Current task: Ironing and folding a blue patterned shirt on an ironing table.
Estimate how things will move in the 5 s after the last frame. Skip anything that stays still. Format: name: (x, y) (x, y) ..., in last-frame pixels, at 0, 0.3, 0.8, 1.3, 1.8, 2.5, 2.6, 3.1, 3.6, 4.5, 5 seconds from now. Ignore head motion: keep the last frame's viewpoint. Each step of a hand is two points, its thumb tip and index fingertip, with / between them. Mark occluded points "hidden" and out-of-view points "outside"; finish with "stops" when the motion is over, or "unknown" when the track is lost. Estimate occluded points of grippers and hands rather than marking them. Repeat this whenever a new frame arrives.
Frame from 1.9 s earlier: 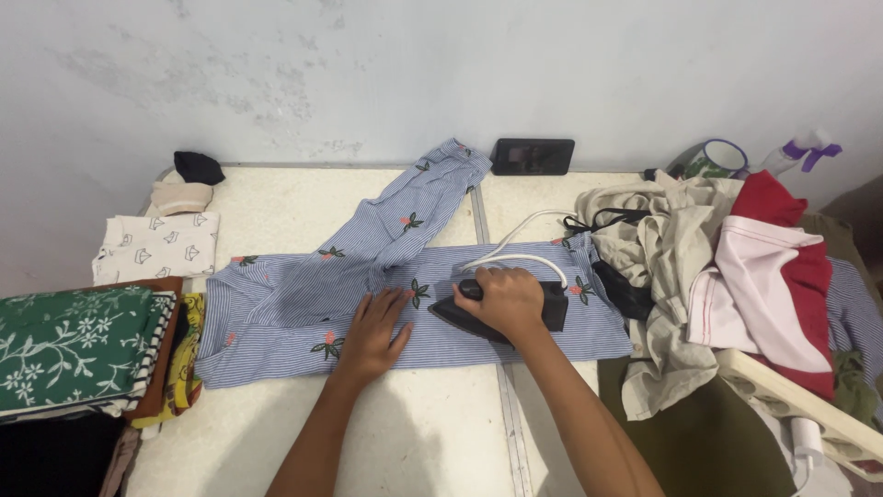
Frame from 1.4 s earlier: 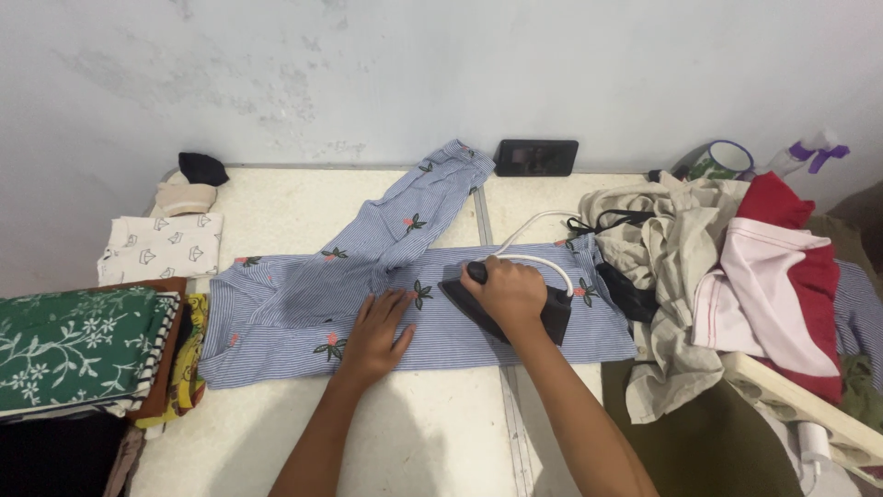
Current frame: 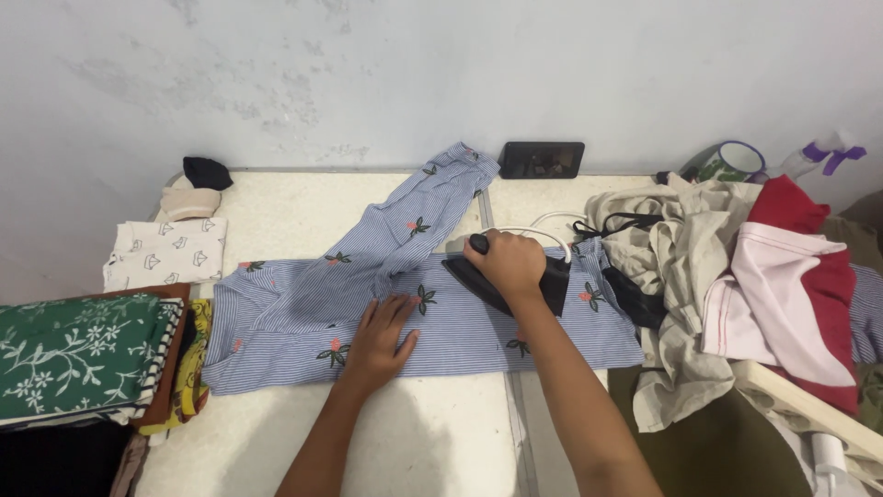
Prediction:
black clothes iron: (508, 280) (508, 278) (509, 279) (533, 301) (579, 312) (598, 312) (603, 319) (602, 308) (587, 283) (555, 316) (526, 327)
left hand: (415, 335)/(414, 300) (415, 334)/(414, 300) (416, 335)/(413, 301) (415, 335)/(413, 300) (423, 335)/(417, 300) (432, 349)/(428, 312) (432, 349)/(428, 312) (431, 348)/(429, 312) (430, 347)/(427, 311) (434, 344)/(416, 303) (436, 351)/(412, 301)
right hand: (465, 243)/(491, 248) (465, 253)/(492, 254) (467, 251)/(495, 251) (492, 261)/(529, 264) (546, 272)/(579, 278) (568, 266)/(601, 269) (573, 279)/(607, 280) (572, 264)/(608, 264) (559, 245)/(587, 253) (517, 288)/(549, 281) (477, 315)/(505, 302)

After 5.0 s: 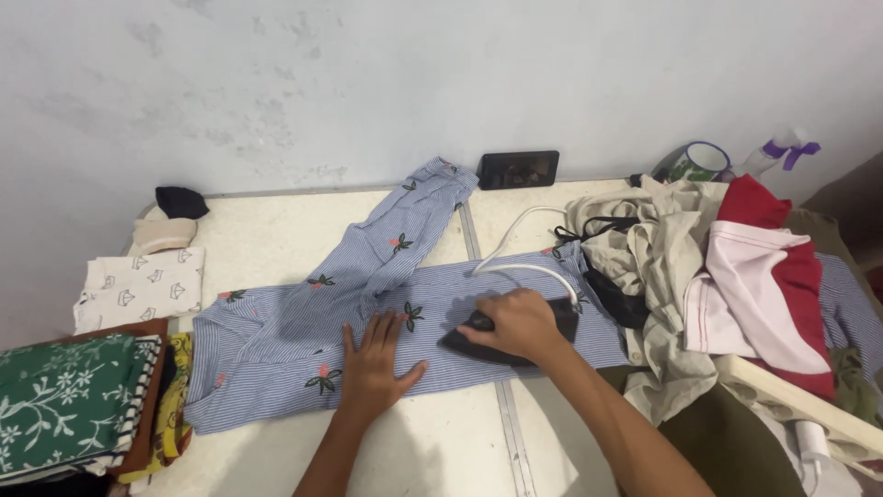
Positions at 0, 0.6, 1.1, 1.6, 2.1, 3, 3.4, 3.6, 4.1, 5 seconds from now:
black clothes iron: (510, 335) (509, 314) (508, 304) (507, 287) (514, 272) (519, 189) (543, 194) (549, 194) (537, 192) (539, 194)
left hand: (424, 367)/(396, 317) (425, 365)/(396, 318) (425, 365)/(396, 317) (421, 365)/(396, 313) (417, 365)/(395, 315) (385, 344)/(380, 331) (377, 345)/(375, 331) (375, 346)/(376, 331) (401, 339)/(387, 323) (371, 311)/(380, 310)
right hand: (462, 328)/(488, 313) (462, 297)/(490, 291) (464, 284)/(489, 278) (464, 257)/(490, 261) (469, 248)/(491, 250) (544, 162)/(539, 170) (586, 175)/(568, 180) (597, 177)/(573, 184) (592, 179)/(571, 184) (406, 187)/(409, 185)

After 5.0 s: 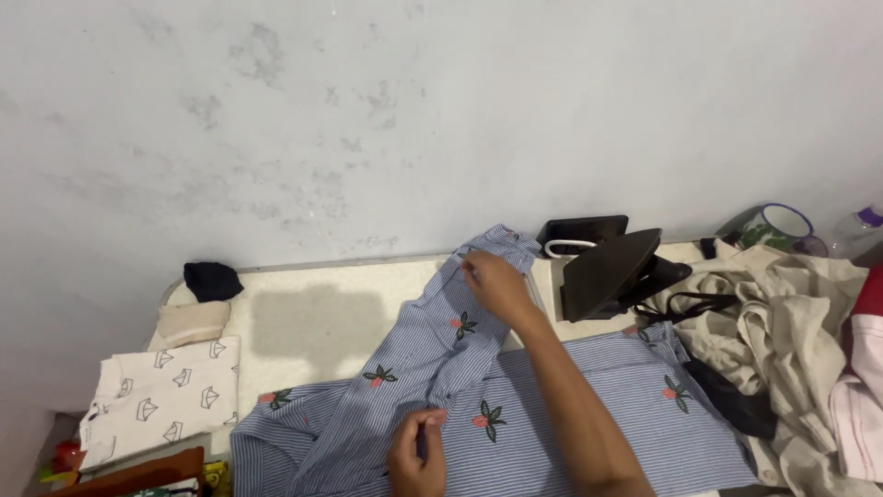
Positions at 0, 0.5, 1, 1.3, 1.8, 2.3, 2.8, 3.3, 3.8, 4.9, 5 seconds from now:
blue striped floral shirt: (476, 407) (476, 407) (476, 407) (469, 411) (466, 412) (473, 423) (463, 429) (463, 428) (463, 430) (465, 429) (470, 428)
left hand: (431, 420)/(439, 416) (439, 422)/(442, 419) (446, 419)/(449, 416) (447, 420)/(450, 415) (453, 426)/(455, 419) (461, 441)/(457, 427) (451, 455)/(436, 434) (463, 474)/(441, 455) (420, 431)/(415, 434) (418, 494)/(440, 483) outside/(420, 489)
right hand: (465, 273)/(467, 270) (445, 281)/(433, 267) (447, 274)/(429, 260) (446, 273)/(429, 258) (459, 261)/(460, 250) (593, 343)/(613, 336) (620, 448)/(631, 436) (670, 431)/(662, 469) (707, 403)/(650, 428) (683, 424)/(669, 423) (683, 422)/(670, 422)

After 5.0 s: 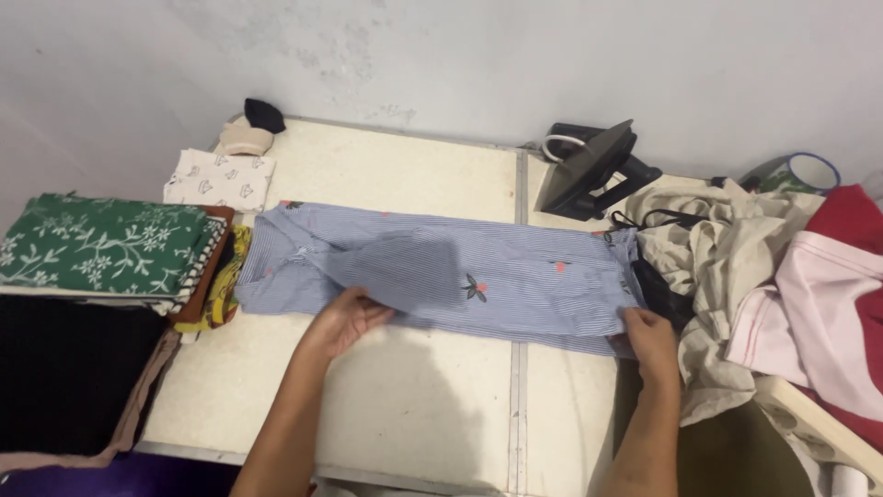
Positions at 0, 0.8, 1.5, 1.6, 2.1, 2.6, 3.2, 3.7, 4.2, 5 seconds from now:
left hand: (364, 285)/(384, 291) (300, 281)/(280, 253) (460, 279)/(459, 247) (463, 281)/(456, 244) (468, 293)/(454, 248) (469, 294)/(456, 249) (446, 291)/(440, 255) (313, 324)/(288, 310) (269, 277)/(276, 275) (276, 260)/(293, 243)
right hand: (621, 312)/(613, 315) (635, 301)/(634, 311) (625, 298)/(636, 315) (625, 300)/(636, 314) (496, 277)/(508, 261) (501, 279)/(512, 253) (562, 282)/(576, 256) (556, 283)/(570, 258) stops

